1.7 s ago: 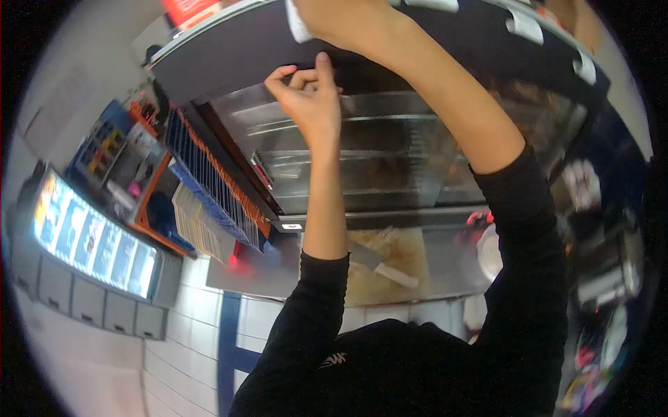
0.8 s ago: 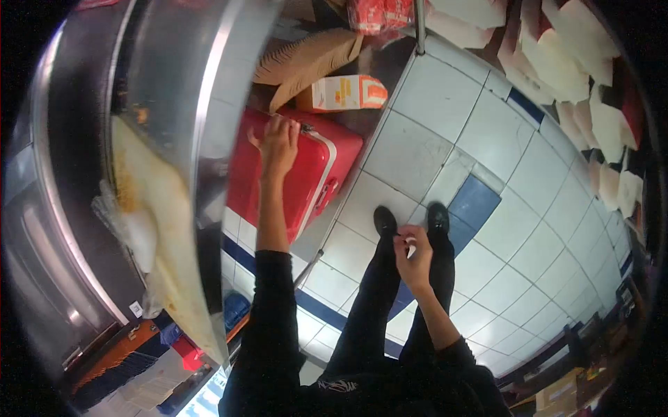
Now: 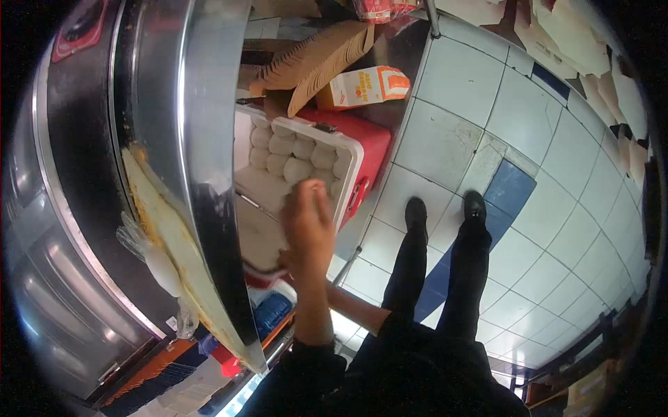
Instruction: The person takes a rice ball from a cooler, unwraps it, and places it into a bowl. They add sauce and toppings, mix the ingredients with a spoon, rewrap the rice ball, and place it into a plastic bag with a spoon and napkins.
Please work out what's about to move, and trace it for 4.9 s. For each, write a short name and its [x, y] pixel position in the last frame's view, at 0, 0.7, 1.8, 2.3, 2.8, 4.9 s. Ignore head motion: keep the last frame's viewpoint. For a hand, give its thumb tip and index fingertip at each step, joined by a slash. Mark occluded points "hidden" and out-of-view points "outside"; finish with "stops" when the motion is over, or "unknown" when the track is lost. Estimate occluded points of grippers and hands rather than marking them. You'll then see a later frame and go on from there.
red cooler lid: [259, 240] [229, 233] hidden hidden hidden hidden
left hand: [318, 189]/[313, 186] [331, 141]/[325, 148] unknown

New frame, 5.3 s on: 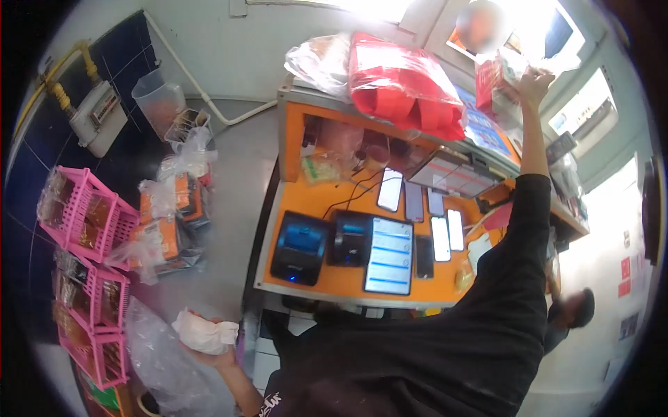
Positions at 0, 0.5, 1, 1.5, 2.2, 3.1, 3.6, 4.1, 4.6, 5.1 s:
white rice ball: [206, 333] [251, 352] outside hidden hidden hidden hidden hidden hidden hidden
white wrapping paper: [205, 333] [246, 353] outside outside hidden hidden hidden hidden hidden hidden
plastic bag with red food box: [503, 85] [483, 103] hidden hidden hidden hidden hidden hidden hidden hidden
left hand: [180, 343]/[184, 315] [239, 373]/[229, 341] outside outside unknown
right hand: [526, 66]/[539, 70] [497, 85]/[505, 85] outside outside unknown

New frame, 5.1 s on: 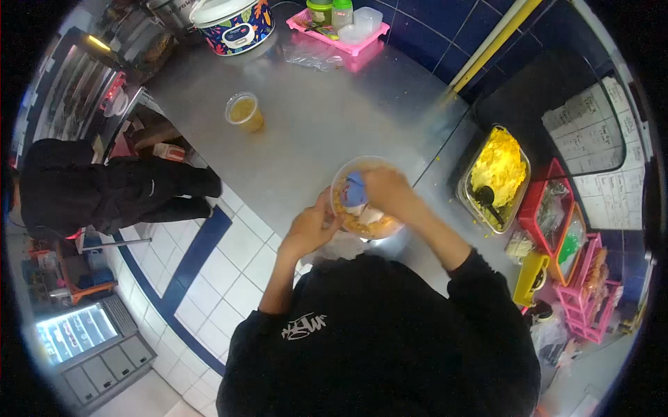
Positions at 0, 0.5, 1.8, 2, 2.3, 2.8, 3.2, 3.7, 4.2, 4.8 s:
white wrapping paper: [339, 248] [341, 251] [305, 170] [294, 167] [304, 153] [342, 193] [328, 189] [307, 169] [317, 129] [317, 125]
clear plastic mixing bowl: [368, 198] [369, 196] [342, 133] stops
blue plastic rice spoon: [356, 190] [364, 208] [351, 139] stops
orange sauce packet: hidden hidden [300, 19] [296, 5] [303, 36] [327, 137] [326, 137] [335, 115] [334, 103] [335, 106]
left hand: [343, 221]/[329, 187] [345, 219]/[333, 185] [301, 158]/[293, 141] [286, 154]/[283, 140] [296, 130]/[278, 102] [329, 151]/[331, 142] [318, 146]/[320, 132] [316, 140]/[301, 105] [322, 98]/[321, 92] [326, 99]/[324, 95]
right hand: [371, 190]/[370, 182] [377, 207]/[379, 201] [296, 17]/[310, 16] [302, 5]/[306, 3] [317, 28]/[312, 28] [356, 116]/[343, 93] [361, 154]/[353, 143] [352, 111]/[350, 105] [339, 94]/[338, 90] [338, 91]/[335, 89]

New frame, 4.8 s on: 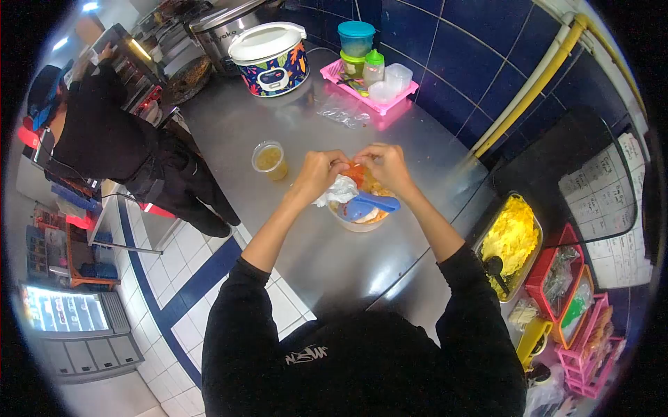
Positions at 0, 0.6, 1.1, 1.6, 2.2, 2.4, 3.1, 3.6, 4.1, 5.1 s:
white wrapping paper: [337, 191] [338, 189] [338, 189] [340, 185] [339, 187] [338, 187] [336, 187] [330, 185] [332, 188] [421, 383]
orange sauce packet: [356, 173] [354, 170] [356, 170] [354, 164] [349, 158] [350, 157] [348, 158] [344, 155] [347, 156] [495, 383]
left hand: [348, 166]/[347, 161] [345, 164]/[347, 160] [349, 164]/[347, 158] [342, 160]/[344, 156] [341, 160]/[341, 156] [341, 159]/[340, 156] [340, 159]/[339, 156] [336, 156]/[336, 155] [337, 161]/[336, 149] [448, 351]/[448, 380]
right hand: [361, 159]/[359, 156] [358, 163]/[354, 157] [359, 160]/[357, 156] [356, 163]/[356, 158] [350, 167]/[351, 159] [349, 168]/[351, 158] [351, 167]/[353, 158] [350, 166]/[351, 158] [348, 165]/[349, 158] [496, 388]/[498, 376]

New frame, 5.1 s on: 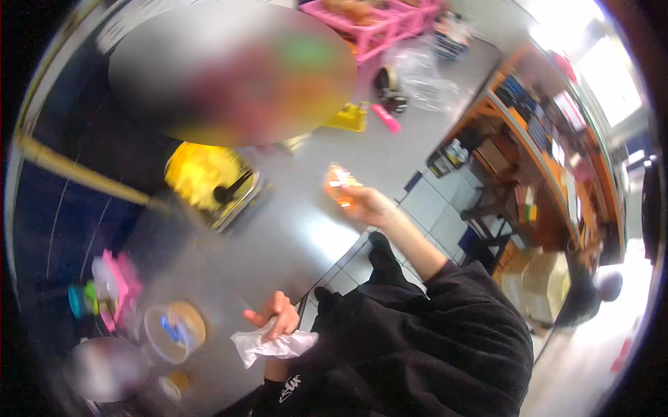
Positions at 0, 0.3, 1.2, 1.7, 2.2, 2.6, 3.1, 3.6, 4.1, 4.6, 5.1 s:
white rice ball: hidden hidden hidden hidden [183, 343] [260, 337] [256, 382] stops
white wrapping paper: [271, 345] [398, 220] [509, 131] outside outside outside [329, 315] [313, 278] [308, 282] [315, 287] [317, 290]
clear plastic mixing bowl: [174, 330] [174, 330] [174, 330] [174, 330] [179, 329] [249, 296] [254, 291] [259, 286] stops
blue plastic rice spoon: [172, 330] [172, 330] [172, 330] [172, 330] [180, 326] [256, 286] [254, 295] [272, 297] [273, 296] [272, 288] [256, 302]
orange sauce packet: [341, 187] [470, 177] hidden hidden hidden hidden hidden hidden hidden hidden hidden
left hand: [242, 311]/[274, 311] [388, 189]/[413, 202] [509, 137]/[487, 110] outside outside outside [298, 310]/[274, 321] [295, 285]/[271, 315] [302, 289]/[274, 311] [294, 289]/[271, 308] [290, 288]/[266, 306]
right hand: [345, 186]/[334, 181] [471, 171]/[468, 172] [424, 231]/[426, 232] [283, 300]/[279, 300] [180, 317]/[182, 305] [253, 259]/[238, 248] [250, 273]/[238, 280] [269, 275]/[259, 289] [265, 284]/[260, 283] [261, 273]/[257, 271] [250, 286]/[245, 283]

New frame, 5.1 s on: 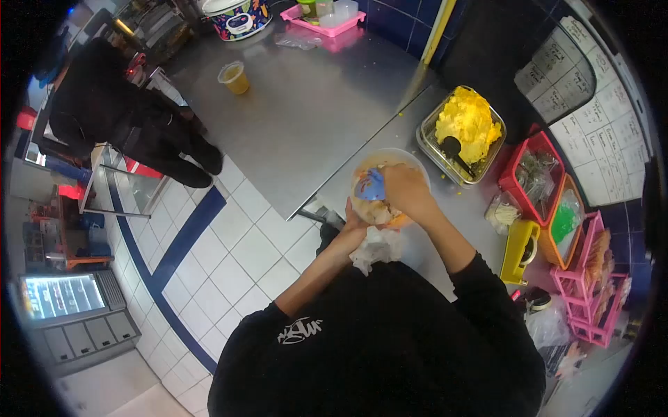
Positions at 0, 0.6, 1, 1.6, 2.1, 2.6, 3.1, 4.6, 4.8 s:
white wrapping paper: [376, 249] [376, 249] [381, 241] [388, 242] [354, 256] [376, 242] hidden [380, 250] hidden
clear plastic mixing bowl: [388, 189] [389, 187] [386, 183] [388, 181] [387, 178] [390, 178] [385, 179] [392, 169] [393, 170]
blue plastic rice spoon: [371, 186] [385, 178] [404, 221] [431, 234] [422, 129] [471, 99] [237, 120] [403, 116] [405, 113]
left hand: [385, 223]/[351, 192] [383, 228]/[353, 195] [382, 222]/[349, 193] [383, 219]/[351, 193] [365, 224]/[338, 183] [383, 216]/[351, 176] [384, 207]/[349, 172] [379, 225]/[359, 191] [326, 225]/[325, 186]
right hand: [388, 181]/[388, 175] [390, 186]/[390, 181] [387, 188]/[386, 181] [407, 189]/[407, 187] [410, 179]/[411, 177] [393, 165]/[391, 162] [392, 168]/[392, 168] [406, 185]/[405, 179] [419, 166]/[416, 158]

